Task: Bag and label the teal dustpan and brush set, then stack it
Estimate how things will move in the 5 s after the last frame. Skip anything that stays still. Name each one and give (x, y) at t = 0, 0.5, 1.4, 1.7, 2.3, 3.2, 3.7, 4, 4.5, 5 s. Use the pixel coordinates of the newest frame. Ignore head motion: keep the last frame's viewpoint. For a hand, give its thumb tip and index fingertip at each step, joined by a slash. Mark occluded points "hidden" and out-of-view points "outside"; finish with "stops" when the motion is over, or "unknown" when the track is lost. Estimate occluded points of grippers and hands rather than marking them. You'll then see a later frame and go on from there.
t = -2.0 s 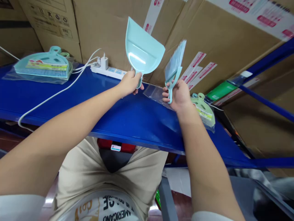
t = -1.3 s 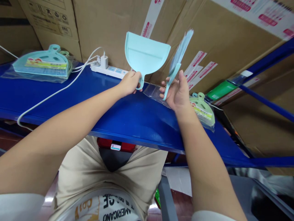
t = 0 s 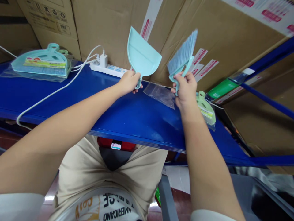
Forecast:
teal dustpan: (142, 56) (146, 78) (142, 88) (142, 90) stops
teal hand brush: (183, 61) (175, 78) (164, 96) (164, 96) (164, 96) (164, 96) (164, 96) (164, 96) (161, 94) (166, 87)
left hand: (138, 77)/(143, 81) (138, 85)/(138, 95) unknown
right hand: (171, 74)/(172, 75) (167, 88)/(167, 87) (172, 93)/(166, 92) (170, 94)/(163, 93) (172, 89)/(166, 87) (171, 85)/(169, 86) (170, 88)/(168, 87) (169, 88)/(167, 87) (160, 102)/(163, 100) (163, 95)/(164, 95)

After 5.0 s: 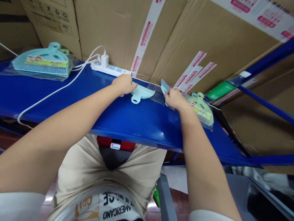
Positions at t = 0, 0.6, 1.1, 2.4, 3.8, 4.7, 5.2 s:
teal dustpan: (142, 93) (142, 90) (142, 76) (152, 76) (148, 68) stops
teal hand brush: (165, 88) (155, 77) (152, 77) (156, 73) (149, 66) (149, 70) (148, 71)
left hand: (134, 90)/(131, 92) (133, 90)/(135, 91) (140, 82)/(137, 73) (151, 82)/(150, 81) (144, 68)/(143, 66) (137, 69)/(134, 64) (139, 69)/(134, 65)
right hand: (162, 96)/(164, 96) (150, 88)/(148, 88) (149, 87)/(147, 88) (157, 84)/(154, 82) (148, 78)/(155, 87) (149, 82)/(156, 88) (148, 85)/(157, 89)

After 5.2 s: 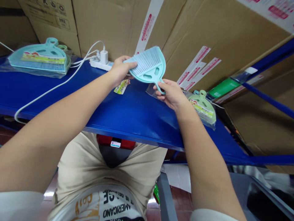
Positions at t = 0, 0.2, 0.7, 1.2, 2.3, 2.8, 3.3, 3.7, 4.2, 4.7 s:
teal dustpan: (148, 66) (149, 65) (148, 66) (148, 66) (147, 71) (138, 63) (137, 71) (141, 77) (146, 75) (147, 70)
teal hand brush: (149, 67) (149, 67) (148, 67) (148, 68) (148, 72) (140, 64) (138, 73) (142, 78) (147, 76) (148, 71)
clear plastic bag: (152, 91) (152, 91) (152, 91) (152, 91) (152, 91) (152, 91) (163, 94) (165, 94) (164, 85) (164, 83)
left hand: (139, 65)/(134, 60) (137, 62)/(134, 62) (134, 63)/(133, 62) (132, 65)/(133, 63) (140, 73)/(141, 70) (130, 64)/(130, 65) (132, 71)/(130, 70) (136, 75)/(135, 72) (138, 73)/(137, 71) (137, 67)/(135, 69)
right hand: (149, 82)/(157, 86) (149, 85)/(157, 85) (157, 94)/(155, 85) (157, 95)/(159, 87) (161, 93)/(162, 86) (184, 81)/(188, 83) (169, 94)/(173, 92) (171, 92)/(174, 87) (170, 82)/(175, 76) (176, 81)/(184, 74)

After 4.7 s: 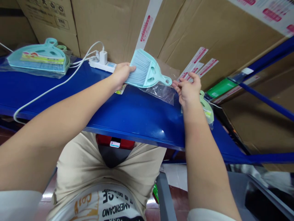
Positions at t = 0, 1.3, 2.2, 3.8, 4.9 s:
teal dustpan: (146, 70) (145, 72) (150, 76) (156, 79) (158, 83)
teal hand brush: (147, 71) (147, 74) (152, 77) (159, 80) (160, 84)
clear plastic bag: (163, 83) (160, 83) (155, 81) (154, 80) (156, 85)
left hand: (136, 68)/(134, 69) (137, 70)/(134, 70) (139, 75)/(138, 73) (126, 85)/(120, 81) (130, 90)/(125, 82)
right hand: (175, 82)/(182, 75) (162, 87)/(167, 85) (168, 83)/(172, 82) (179, 84)/(184, 82) (179, 87)/(184, 84)

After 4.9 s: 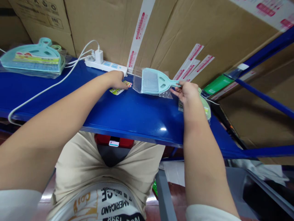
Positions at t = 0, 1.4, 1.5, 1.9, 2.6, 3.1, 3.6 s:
teal dustpan: (154, 82) (143, 94) stops
teal hand brush: (157, 82) (144, 93) stops
clear plastic bag: (152, 83) (140, 93) stops
yellow-green paper label: (119, 88) (122, 94) (122, 95) (122, 93) (131, 85) (135, 83) (137, 79)
left hand: (127, 89)/(122, 81) (128, 93)/(132, 87) (128, 94)/(131, 89) (124, 95)/(127, 89) (131, 88)/(139, 80) (133, 86)/(138, 78) (133, 81)/(137, 76)
right hand: (176, 85)/(180, 81) (116, 190)/(119, 194) (120, 189)/(128, 198) (129, 129)/(138, 141) (134, 77)/(138, 81) (139, 76)/(143, 77) (143, 69)/(146, 74)

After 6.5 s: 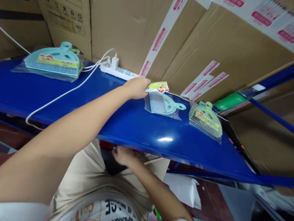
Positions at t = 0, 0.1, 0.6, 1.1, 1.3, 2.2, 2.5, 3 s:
left hand: (146, 94)/(149, 89) (146, 94)/(149, 90) (145, 94)/(150, 89) (142, 89)/(147, 85) (142, 88)/(147, 84) (143, 90)/(147, 89) stops
right hand: (108, 169)/(113, 165) (110, 197)/(112, 188) (152, 95)/(153, 87) (152, 96)/(156, 88) (149, 98)/(154, 88) (154, 94)/(156, 96) stops

